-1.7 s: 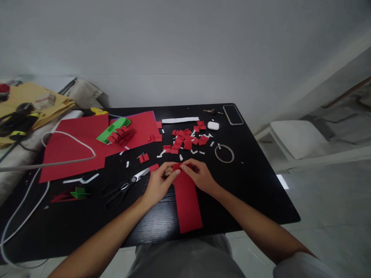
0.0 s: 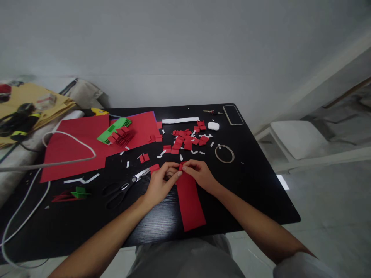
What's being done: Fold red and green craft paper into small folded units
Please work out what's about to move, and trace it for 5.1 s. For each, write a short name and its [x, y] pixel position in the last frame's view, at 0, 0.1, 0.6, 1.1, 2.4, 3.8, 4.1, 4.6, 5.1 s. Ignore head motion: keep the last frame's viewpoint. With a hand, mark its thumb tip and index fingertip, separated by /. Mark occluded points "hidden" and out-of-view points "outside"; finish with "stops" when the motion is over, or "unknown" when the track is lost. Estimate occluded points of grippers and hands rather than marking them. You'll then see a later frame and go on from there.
long folded red paper strip: [189, 197] [189, 197] [189, 196] [188, 196] [174, 198] [167, 202] stops
right hand: [182, 167]/[182, 171] [181, 168]/[182, 171] [182, 166]/[183, 168] [182, 166]/[183, 169] [183, 165]/[183, 168] [179, 173]/[179, 169] stops

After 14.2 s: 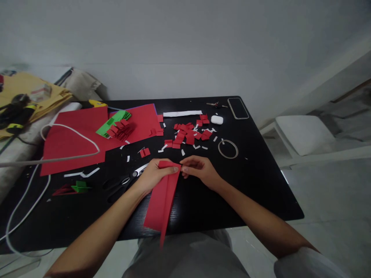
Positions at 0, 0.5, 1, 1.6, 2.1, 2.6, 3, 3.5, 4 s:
long folded red paper strip: [163, 195] [165, 198] [167, 198] [167, 197] [169, 201] [172, 190] [175, 181] [181, 155] [169, 162]
left hand: [180, 169]/[177, 171] [182, 170]/[179, 174] [180, 164]/[174, 175] [182, 167]/[176, 174] [184, 171]/[181, 176] [182, 176]/[177, 178] [181, 178]/[183, 173] [172, 170]/[167, 162] [156, 148]/[147, 142]
right hand: [182, 170]/[181, 164] [181, 169]/[183, 170] [182, 167]/[185, 168] [183, 166]/[186, 168] [183, 167]/[185, 170] [188, 160]/[189, 163] [192, 154]/[194, 156] [206, 143]/[206, 145] [200, 201]/[197, 195]

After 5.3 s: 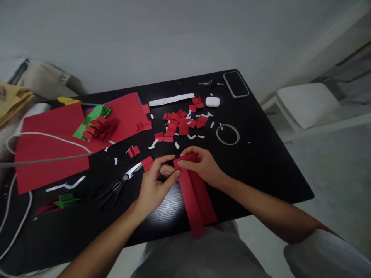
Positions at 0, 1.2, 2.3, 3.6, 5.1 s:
long folded red paper strip: [194, 192] [199, 195] [199, 196] [193, 189] [176, 171]
left hand: [180, 172]/[175, 158] [175, 174]/[178, 168] [172, 170]/[171, 175] [166, 164]/[165, 170] [146, 165]/[140, 174]
right hand: [178, 163]/[181, 158] [177, 171]/[180, 165] [176, 172]/[179, 166] [176, 168]/[176, 168] [194, 176]/[197, 176]

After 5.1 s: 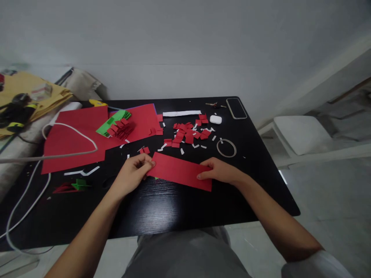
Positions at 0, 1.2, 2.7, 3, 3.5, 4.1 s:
long folded red paper strip: [180, 171] [182, 213] [182, 205] [182, 191] [183, 211] [181, 213]
left hand: [157, 162]/[151, 169] [172, 234]/[178, 226] [182, 230]/[181, 210] [186, 210]/[184, 193] [182, 228]/[187, 219] [183, 230]/[186, 222]
right hand: [195, 178]/[198, 180] [195, 233]/[190, 229] [222, 220]/[220, 217] [212, 198]/[204, 192] [207, 231]/[202, 225] [209, 229]/[204, 227]

